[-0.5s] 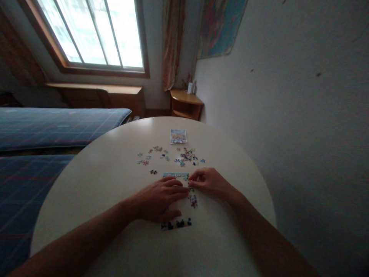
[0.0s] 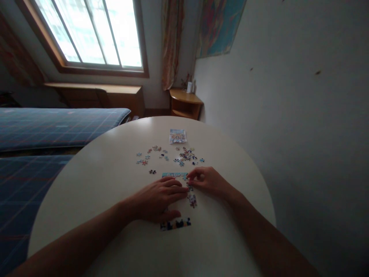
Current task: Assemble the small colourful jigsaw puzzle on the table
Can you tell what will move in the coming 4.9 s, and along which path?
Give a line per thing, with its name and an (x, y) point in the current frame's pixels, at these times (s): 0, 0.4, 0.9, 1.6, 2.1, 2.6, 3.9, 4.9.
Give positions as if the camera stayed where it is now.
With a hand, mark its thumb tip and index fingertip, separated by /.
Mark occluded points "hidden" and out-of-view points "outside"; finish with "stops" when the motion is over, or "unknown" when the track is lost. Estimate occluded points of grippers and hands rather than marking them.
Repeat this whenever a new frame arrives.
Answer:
small multicoloured jigsaw piece: (189, 182) (189, 185) (190, 188) (190, 188) (190, 189) hidden (189, 190) (189, 190)
right hand: (189, 182)/(187, 179) (191, 186)/(191, 184) (192, 194)/(192, 191) (191, 193)/(192, 190) (191, 194)/(189, 192) (192, 194)/(188, 196) (203, 168)/(199, 160) (195, 157)/(196, 157)

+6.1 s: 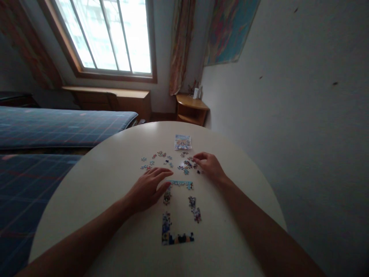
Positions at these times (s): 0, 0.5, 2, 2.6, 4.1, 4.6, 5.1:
small dark patterned jigsaw piece: (191, 159) (178, 169) (169, 208) stops
right hand: (192, 159)/(193, 159) (178, 172)/(180, 172) (173, 207)/(174, 209) (171, 209)/(169, 209) (171, 209)/(172, 210) stops

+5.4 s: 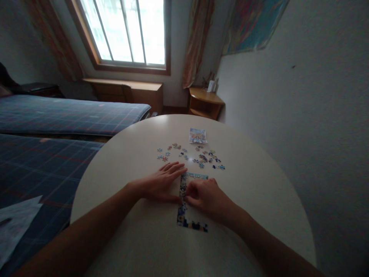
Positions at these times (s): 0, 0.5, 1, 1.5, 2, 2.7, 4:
left hand: (181, 204)/(187, 170) (182, 195)/(186, 170) (182, 193)/(187, 169) (183, 203)/(188, 170) (171, 167)/(170, 152) (178, 165)/(174, 147) (173, 153)/(174, 146)
right hand: (188, 198)/(188, 198) (187, 196)/(187, 198) (186, 198)/(188, 198) (189, 231)/(194, 209) (200, 175)/(200, 171) (198, 162)/(200, 148) (207, 161)/(203, 153)

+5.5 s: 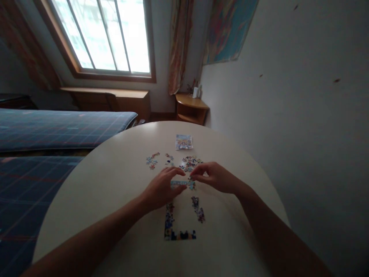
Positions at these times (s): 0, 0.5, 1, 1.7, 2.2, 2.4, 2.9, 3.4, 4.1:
light blue and yellow jigsaw piece: (191, 178) (193, 187) (193, 187) (194, 190) stops
left hand: (185, 186)/(186, 176) (184, 202)/(193, 193) (185, 203)/(195, 192) (185, 203)/(194, 194) (187, 206)/(195, 194) (187, 207)/(195, 194) (188, 207)/(195, 194) (187, 204)/(194, 194) (185, 208)/(198, 195)
right hand: (192, 178)/(190, 179) (196, 190)/(195, 190) (196, 189)/(195, 190) (196, 195)/(195, 190) (196, 195)/(196, 192) (196, 194)/(196, 194) (197, 194)/(197, 193) (200, 197)/(204, 194) (194, 205)/(197, 199)

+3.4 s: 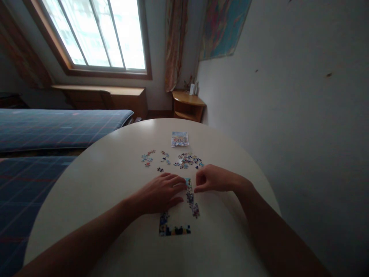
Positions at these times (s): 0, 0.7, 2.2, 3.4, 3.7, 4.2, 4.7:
left hand: (183, 200)/(189, 189) (181, 203)/(193, 191) (179, 205)/(192, 193) (180, 206)/(193, 196) (180, 208)/(193, 196) stops
right hand: (195, 192)/(199, 190) (190, 200)/(192, 195) (193, 192)/(195, 193) (192, 195)/(193, 191) (194, 210)/(195, 192) (192, 211)/(195, 194) (193, 215)/(195, 196)

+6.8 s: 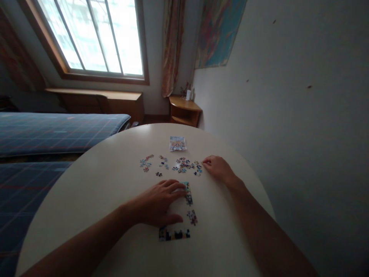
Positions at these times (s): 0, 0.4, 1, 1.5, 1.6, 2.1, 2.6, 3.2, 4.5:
dark blue jigsaw piece: hidden hidden hidden (188, 165) (188, 165) (187, 166) (190, 173) (197, 230) (191, 231)
left hand: (181, 223)/(190, 195) (181, 222)/(190, 195) (182, 220)/(191, 195) (182, 220)/(190, 196) (182, 220)/(190, 196) (181, 221)/(190, 196) (182, 223)/(191, 196) (180, 229)/(189, 194) (182, 240)/(191, 198)
right hand: (204, 164)/(202, 164) (202, 165)/(201, 163) (200, 164)/(200, 162) (186, 167)/(184, 165) (187, 167)/(185, 165) (186, 168)/(185, 166) (191, 173)/(188, 170) (200, 228)/(195, 221) (195, 236)/(194, 231)

